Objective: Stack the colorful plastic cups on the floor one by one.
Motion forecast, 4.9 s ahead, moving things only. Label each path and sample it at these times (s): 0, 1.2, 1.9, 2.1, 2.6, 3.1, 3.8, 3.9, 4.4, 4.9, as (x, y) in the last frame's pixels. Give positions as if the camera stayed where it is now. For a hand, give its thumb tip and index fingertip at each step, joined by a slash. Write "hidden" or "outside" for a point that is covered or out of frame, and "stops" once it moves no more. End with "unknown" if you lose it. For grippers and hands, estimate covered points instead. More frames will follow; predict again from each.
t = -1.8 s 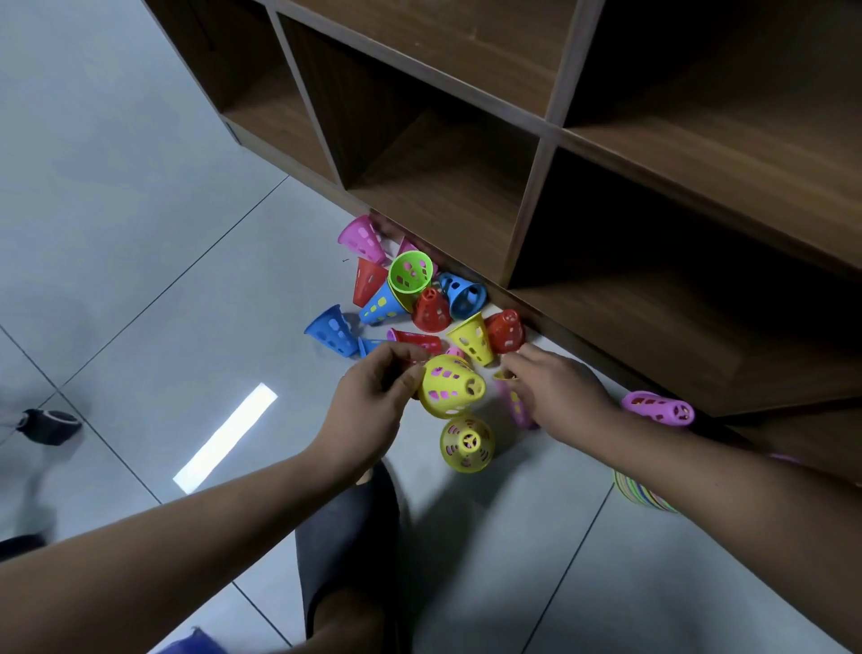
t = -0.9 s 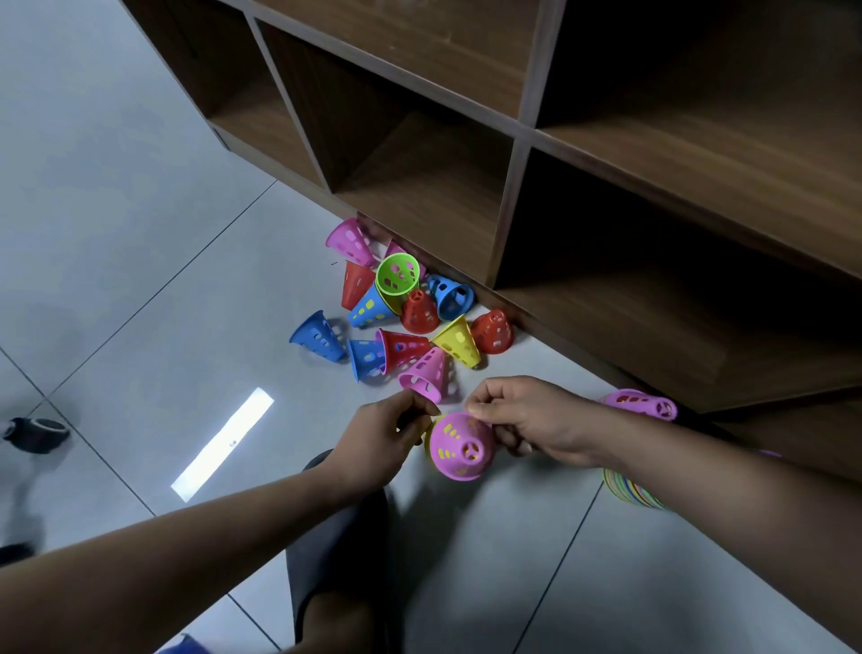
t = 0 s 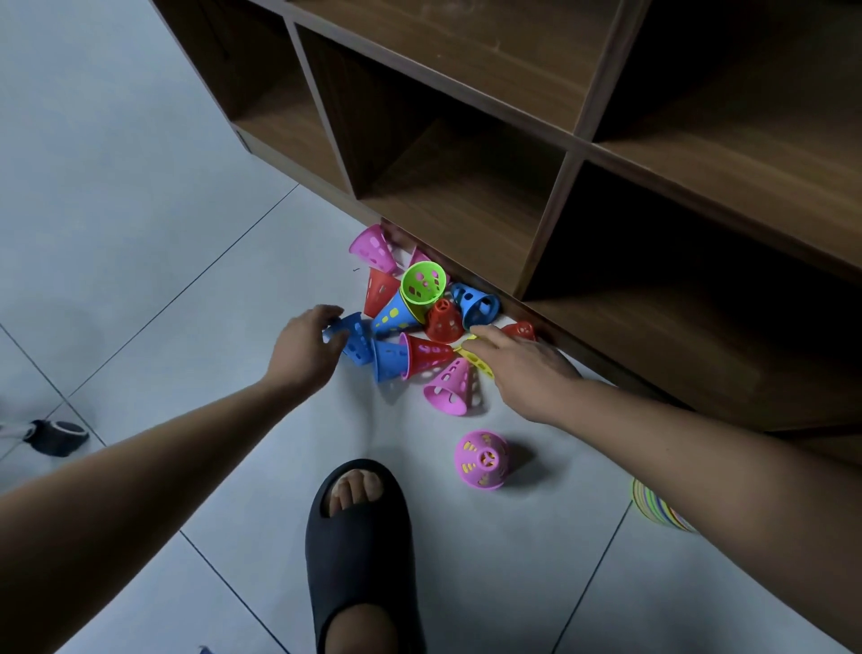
blue plastic cup: (352, 337) (501, 438) hidden hidden hidden hidden hidden hidden hidden hidden
yellow plastic cup: (475, 359) (517, 370) (522, 466) (509, 471) (509, 471) (509, 471) (509, 471) (509, 471) (509, 471) hidden
blue plastic cup: (389, 359) (389, 359) (389, 359) (389, 359) (400, 372) (383, 360) (493, 433) (495, 432) (484, 415) hidden
red plastic cup: (520, 330) (520, 330) (520, 330) (520, 330) (521, 347) (534, 385) (523, 390) (526, 391) (513, 442) (509, 465)
left hand: (342, 333)/(339, 315) (478, 391)/(475, 414) (452, 435)/(458, 444) (431, 407)/(429, 409) (386, 373)/(376, 360) (350, 355)/(356, 364) (453, 395)/(458, 419) (451, 390)/(456, 414) (456, 396)/(462, 419) (468, 427)/(470, 450)
right hand: (514, 374)/(465, 340) (525, 344)/(521, 348) (504, 423)/(506, 436) (511, 417)/(506, 421) (546, 374)/(524, 342) (558, 389)/(545, 375) (554, 368)/(538, 352) (556, 370)/(540, 356) (533, 430)/(511, 402) (513, 473)/(504, 449)

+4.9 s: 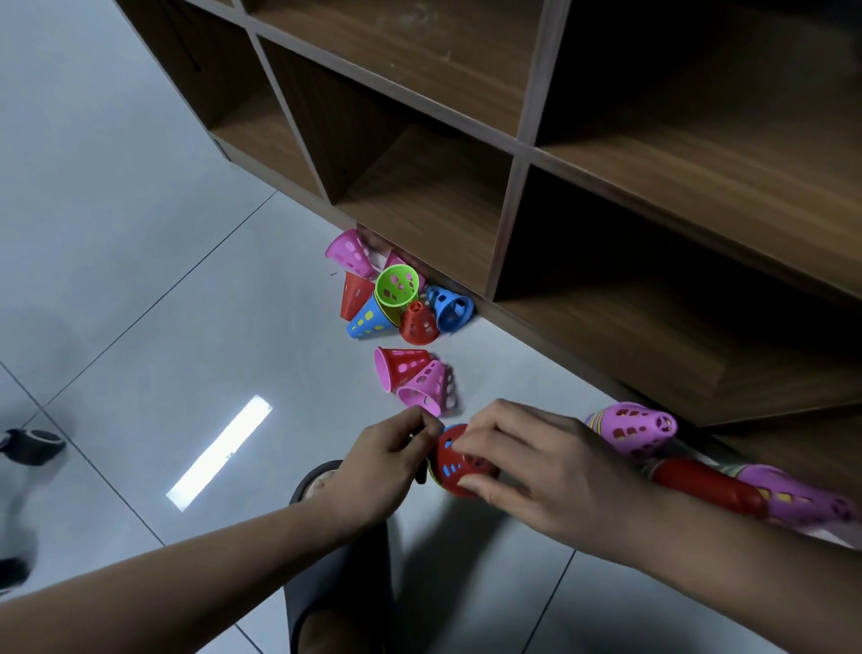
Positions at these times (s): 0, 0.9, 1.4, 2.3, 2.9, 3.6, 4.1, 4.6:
red plastic cup: (461, 458) (470, 410) (485, 390) (485, 390) hidden hidden hidden hidden
pink plastic cup: (426, 388) (426, 388) (404, 355) (425, 328) (475, 366) hidden hidden hidden
blue plastic cup: (450, 309) (450, 309) (440, 303) (509, 294) (503, 369) (472, 386) stops
red plastic cup with pink inside: (401, 367) (401, 367) (401, 367) (401, 367) (401, 367) (396, 350) (366, 361) (340, 348)
red plastic cup: (419, 322) (419, 322) (419, 322) (419, 322) (419, 322) (419, 322) (408, 319) (388, 349)
short stack of colorful cups: (455, 465) (470, 413) (470, 390) stops
left hand: (434, 425)/(437, 448) (450, 415)/(459, 404) (426, 388)/(427, 361) (408, 353)/(424, 342) (454, 367)/(462, 366) (387, 356)/(370, 362) (340, 359)/(348, 367) (305, 344)/(323, 351)
right hand: (467, 466)/(460, 443) (479, 431)/(474, 389) (461, 310)/(451, 302) (545, 321)/(549, 302) (538, 398)/(525, 369) (422, 439)/(421, 432) (408, 335)/(412, 300) (390, 341)/(398, 320)

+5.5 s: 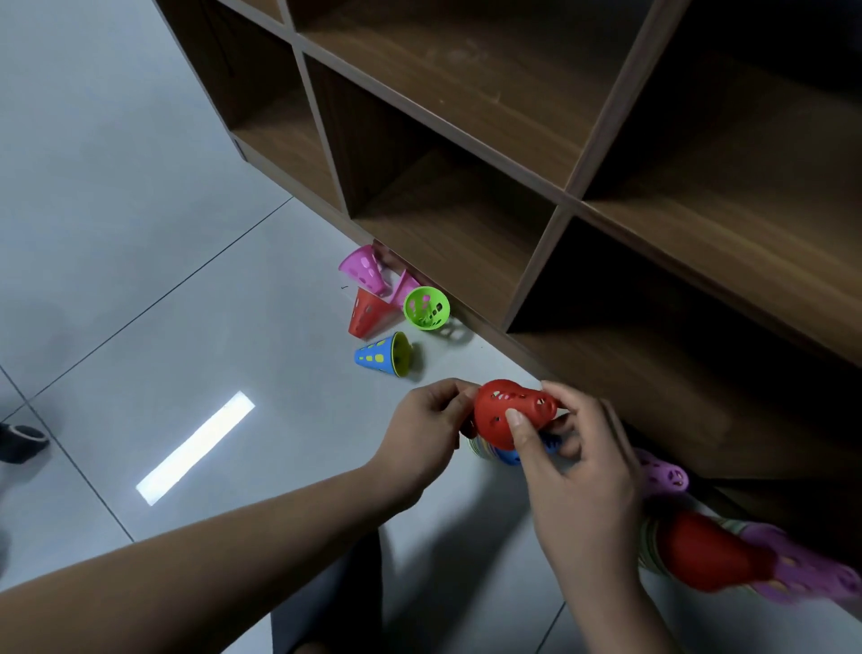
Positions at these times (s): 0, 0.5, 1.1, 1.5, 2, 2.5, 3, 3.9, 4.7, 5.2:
red plastic cup with pink inside: (488, 409) (503, 417) hidden hidden hidden hidden hidden hidden hidden hidden
red plastic cup: (516, 411) (531, 412) (469, 422) (469, 422) (469, 422) (469, 422) (469, 422) hidden hidden hidden
green plastic cup: (427, 307) (427, 307) (427, 307) (416, 303) (417, 319) (504, 343) (510, 440) hidden hidden hidden
yellow plastic cup: (401, 353) (401, 353) (401, 353) (338, 382) (317, 383) (393, 357) (502, 395) (494, 427) stops
blue plastic cup: (379, 355) (379, 355) (379, 355) (349, 363) (372, 389) (453, 341) (453, 341) (452, 344) (447, 340) (510, 401)
red plastic cup: (368, 312) (368, 312) (368, 312) (368, 312) (368, 312) (368, 312) (368, 312) (373, 296) (378, 352) (433, 378)
left hand: (470, 391)/(488, 408) (488, 393)/(506, 409) (418, 402)/(429, 397) (362, 385)/(369, 380) (351, 382)/(340, 364) (372, 356)/(382, 345) (458, 373)/(480, 371) (387, 331)/(395, 316) (350, 335)/(358, 344) (397, 355)/(409, 375)
right hand: (516, 421)/(542, 393) (531, 407)/(551, 372) (479, 368)/(480, 354) (418, 351)/(411, 323) (426, 355)/(412, 343) (547, 339)/(549, 323) (548, 444)/(534, 418) (472, 341)/(453, 333) (474, 330)/(470, 321) (545, 408)/(532, 394)

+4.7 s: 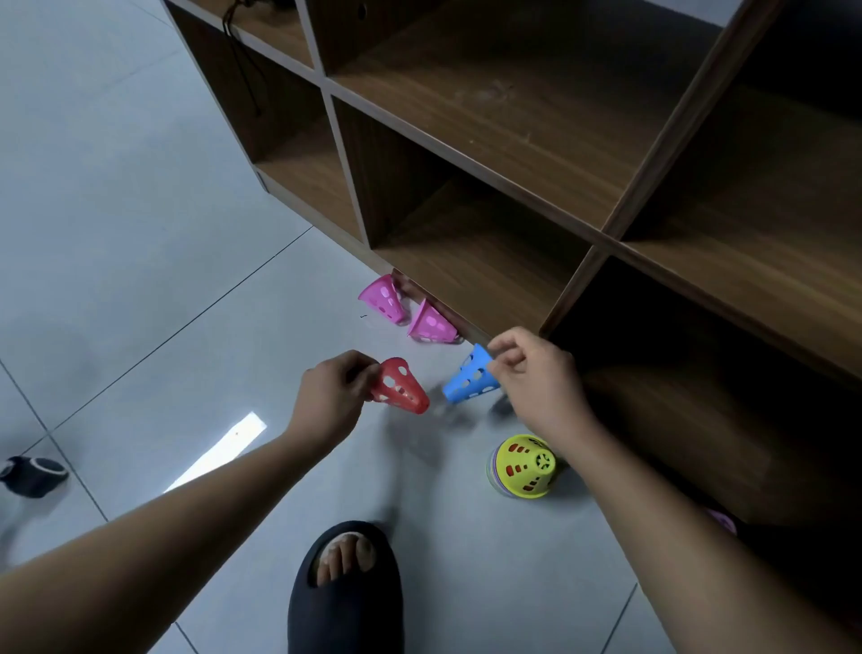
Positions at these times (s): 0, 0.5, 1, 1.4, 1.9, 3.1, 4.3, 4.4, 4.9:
blue plastic cup: (471, 375) (541, 441) (522, 486) hidden hidden hidden hidden hidden hidden
red plastic cup: (399, 384) (458, 414) (534, 451) (524, 463) (524, 463) hidden hidden hidden hidden
pink plastic cup: (432, 324) (432, 324) (432, 324) (432, 324) (434, 338) (524, 459) (519, 459) (519, 459) hidden
pink plastic cup: (384, 297) (384, 297) (384, 297) (384, 297) (384, 297) (384, 297) (467, 365) (492, 374) (522, 455)
left hand: (372, 368)/(379, 377) (422, 393)/(435, 413) (497, 424)/(508, 444) (453, 375)/(456, 378) (427, 352)/(428, 345) (497, 430)/(502, 420) (441, 369)/(441, 367) (466, 379)/(465, 363) (478, 445)/(504, 428)
right hand: (499, 364)/(495, 355) (577, 448)/(564, 434) (562, 487)/(561, 476) (559, 511)/(554, 505) (552, 505)/(547, 501) (516, 492)/(526, 455) (516, 492)/(527, 461) stops

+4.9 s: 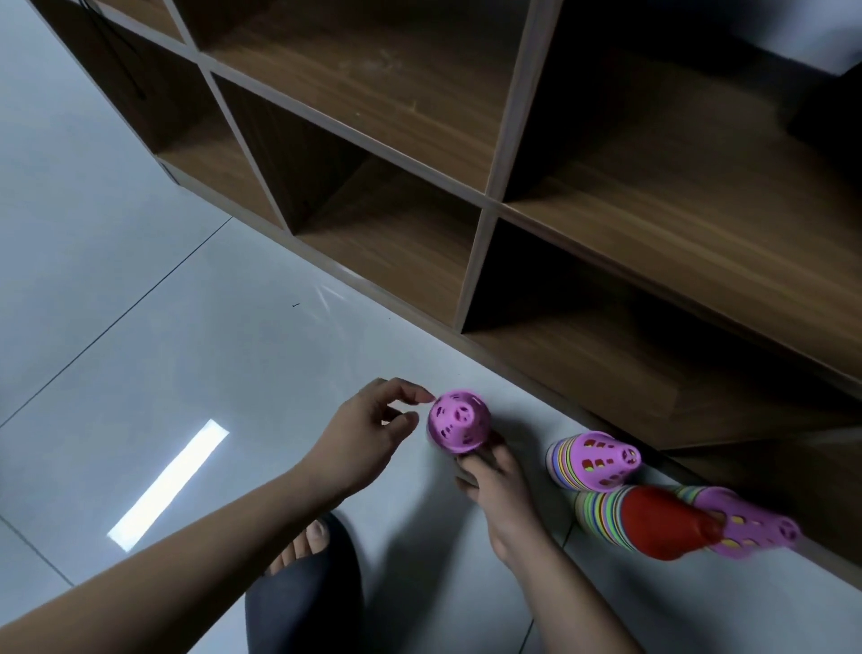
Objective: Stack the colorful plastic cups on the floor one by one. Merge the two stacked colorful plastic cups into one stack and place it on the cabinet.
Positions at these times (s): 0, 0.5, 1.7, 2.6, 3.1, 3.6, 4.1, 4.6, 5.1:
pink plastic cup: (459, 419) (453, 426) (670, 424) (492, 377) (552, 357) outside outside outside outside
short stack of colorful cups: (458, 423) (453, 430) (676, 474) (527, 402) (570, 401) outside outside outside (796, 542)
cup stack with pink top: (593, 461) (593, 461) (593, 461) (573, 439) (580, 452) (778, 540) (761, 551) (686, 531) (686, 531)
left hand: (410, 415)/(431, 395) (454, 414)/(462, 407) (728, 461)/(736, 398) (526, 397)/(522, 367) (622, 406)/(607, 341) outside outside outside outside
right hand: (456, 453)/(463, 427) (456, 463)/(457, 431) (605, 505)/(636, 469) (548, 473)/(573, 457) (563, 509)/(570, 486) (741, 605)/(764, 598) (749, 631)/(741, 584) (730, 627)/(744, 615) (778, 626)/(764, 612)

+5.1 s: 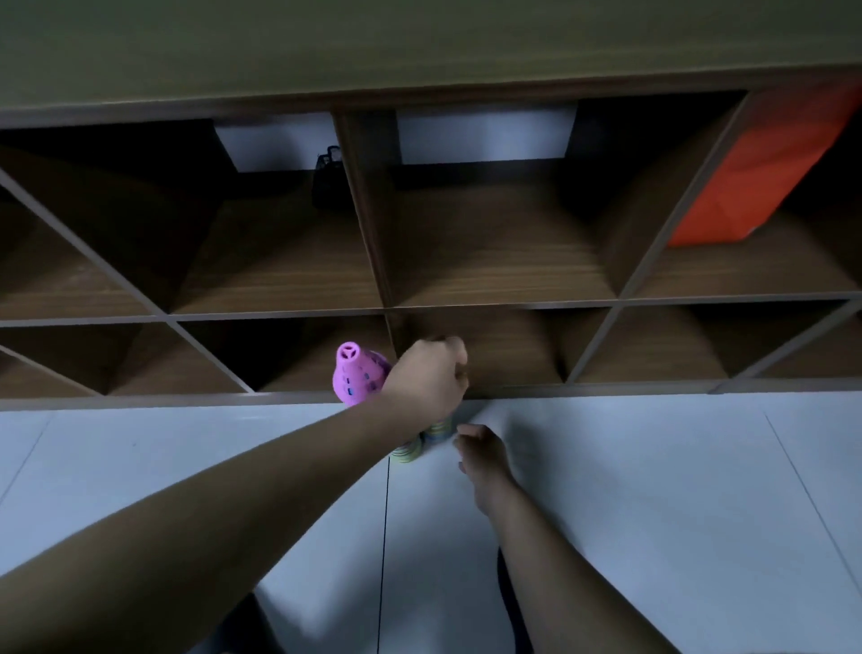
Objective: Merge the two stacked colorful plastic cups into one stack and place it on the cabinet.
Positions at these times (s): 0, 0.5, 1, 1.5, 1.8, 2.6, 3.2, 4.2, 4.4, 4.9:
short stack of colorful cups: (364, 380) (364, 380) (364, 380) (364, 380) (364, 380) (364, 380) (364, 380) (303, 378) (302, 381) (267, 373)
cup stack with pink top: (385, 420) (385, 420) (385, 420) (385, 420) (385, 420) (385, 420) (385, 420) (354, 412) (354, 412) (346, 411)
cup stack with red top: (405, 449) (405, 449) (405, 449) (405, 449) (405, 449) (405, 449) (405, 449) (394, 439) (391, 437) (404, 433)
cup stack with pink top and blue base: (438, 429) (439, 430) (440, 432) (460, 426) (461, 373) (309, 285) (302, 339) (228, 329) (228, 331) (155, 310)
left hand: (459, 370)/(462, 363) (450, 400)/(440, 391) (438, 469)/(450, 443) (451, 455)/(456, 427) (450, 375)/(446, 342) (260, 187)/(249, 166) (319, 311)/(293, 290) (181, 299)/(182, 293) (180, 300)/(183, 296) (73, 270)/(88, 269)
right hand: (456, 438)/(449, 436) (468, 435)/(461, 432) (458, 423)/(449, 420) (491, 414)/(478, 400) (506, 362)/(482, 364) (413, 328)/(377, 312) (428, 385)/(416, 370) (406, 449)/(410, 435) (401, 446)/(400, 438) (399, 427)/(411, 416)

